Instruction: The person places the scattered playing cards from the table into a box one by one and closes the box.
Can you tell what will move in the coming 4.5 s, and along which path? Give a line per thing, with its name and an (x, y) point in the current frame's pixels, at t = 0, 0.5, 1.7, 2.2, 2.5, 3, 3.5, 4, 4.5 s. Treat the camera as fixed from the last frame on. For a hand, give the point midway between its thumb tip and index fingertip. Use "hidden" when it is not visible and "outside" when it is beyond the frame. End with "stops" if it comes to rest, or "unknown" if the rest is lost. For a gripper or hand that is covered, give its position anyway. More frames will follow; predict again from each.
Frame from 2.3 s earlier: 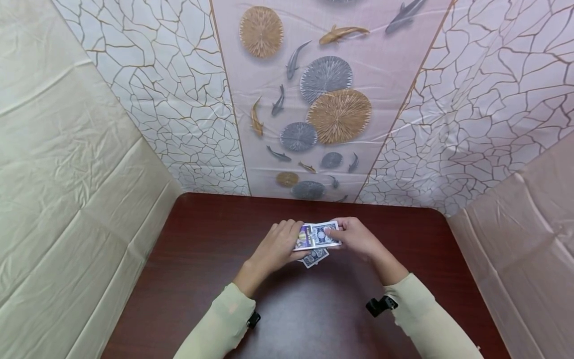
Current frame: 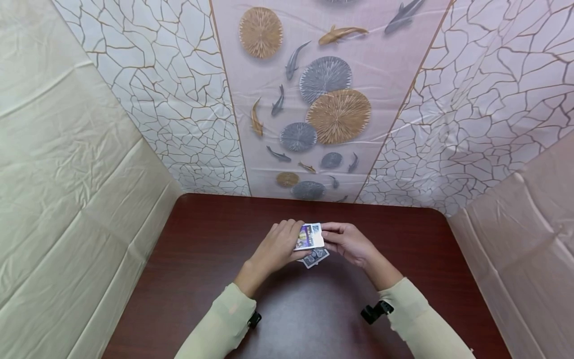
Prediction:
purple and white card box: (303, 236) (303, 237) (285, 232) stops
left hand: (312, 238) (312, 238) (294, 231) stops
right hand: (325, 230) (320, 232) (320, 239) (318, 248) (318, 251) (319, 252) (321, 252) (324, 250) (328, 250)

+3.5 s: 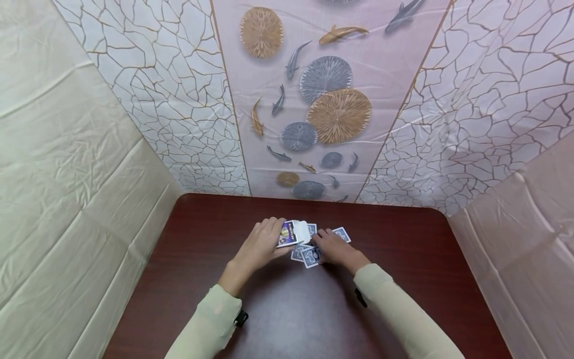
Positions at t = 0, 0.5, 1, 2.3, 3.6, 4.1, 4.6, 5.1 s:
purple and white card box: (286, 233) (286, 234) (287, 234) (293, 236) (298, 235) (297, 233) (299, 235) (301, 236)
blue-backed playing card: (315, 256) (317, 256) (321, 256) (340, 236) (324, 229) (324, 230) (321, 232) (318, 233)
left hand: (295, 233) (295, 233) (296, 234) (302, 236) (306, 236) (306, 233) (309, 236) (310, 237)
right hand: (321, 252) (324, 250) (329, 250) (349, 229) (337, 224) (337, 225) (331, 226) (327, 225)

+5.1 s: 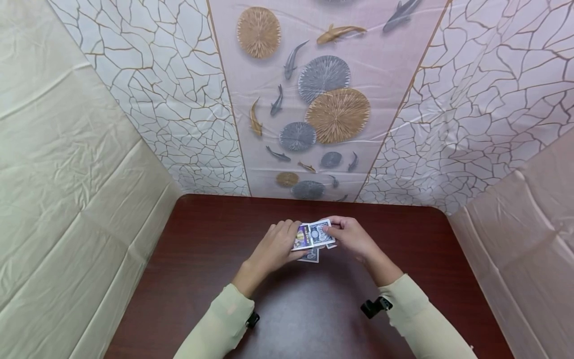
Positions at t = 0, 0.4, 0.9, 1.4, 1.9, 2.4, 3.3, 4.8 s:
purple and white card box: (300, 236) (301, 237) (301, 235) (302, 236) (301, 237) (290, 234) (283, 233) (284, 234)
left hand: (309, 237) (310, 238) (310, 237) (311, 238) (309, 238) (298, 234) (292, 232) (292, 234)
right hand: (327, 225) (327, 226) (325, 227) (322, 229) (316, 231) (320, 221) (313, 246) (316, 251)

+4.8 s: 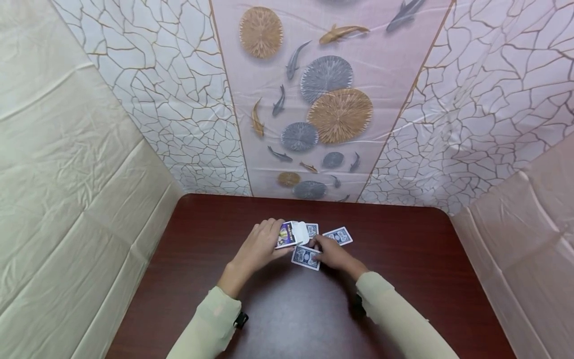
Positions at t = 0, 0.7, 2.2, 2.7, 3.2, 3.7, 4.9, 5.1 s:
purple and white card box: (285, 234) (287, 235) (295, 235) (296, 235) stops
blue-backed playing card: (307, 257) (320, 252) (326, 228) (324, 229) (324, 232) (326, 233) (322, 230) (319, 231)
left hand: (293, 234) (296, 236) (304, 236) stops
right hand: (317, 252) (329, 248) (335, 223) (333, 224) (333, 227) (334, 228) (326, 223) (325, 223)

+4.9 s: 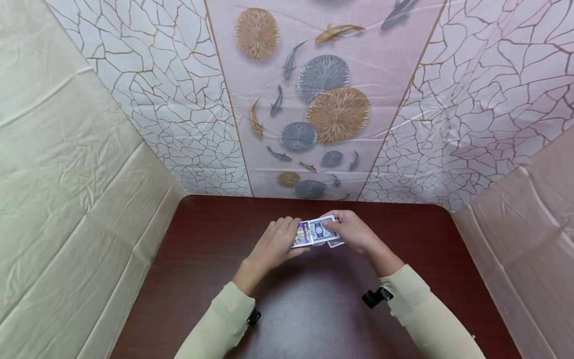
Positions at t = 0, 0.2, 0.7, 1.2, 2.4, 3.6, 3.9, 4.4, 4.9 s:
purple and white card box: (300, 234) (300, 234) (300, 234) (301, 235) (296, 233) (281, 232) stops
left hand: (309, 234) (308, 235) (308, 233) (309, 235) (303, 234) (290, 232) stops
right hand: (326, 222) (325, 222) (329, 223) (322, 229) (314, 223) (317, 223) (316, 227) (316, 230) (318, 232)

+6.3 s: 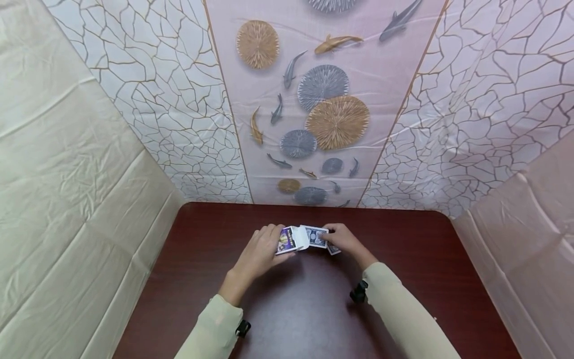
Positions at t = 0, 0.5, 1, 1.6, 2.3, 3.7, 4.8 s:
purple and white card box: (285, 239) (288, 240) (291, 241) (294, 241) (298, 242) stops
blue-backed playing card: (315, 236) (324, 242) (332, 236) (330, 227) (323, 231) (317, 235) (311, 238)
left hand: (294, 239) (298, 241) (300, 241) (303, 241) (307, 241) stops
right hand: (324, 235) (333, 237) (343, 231) (344, 223) (337, 226) (325, 228) (320, 235)

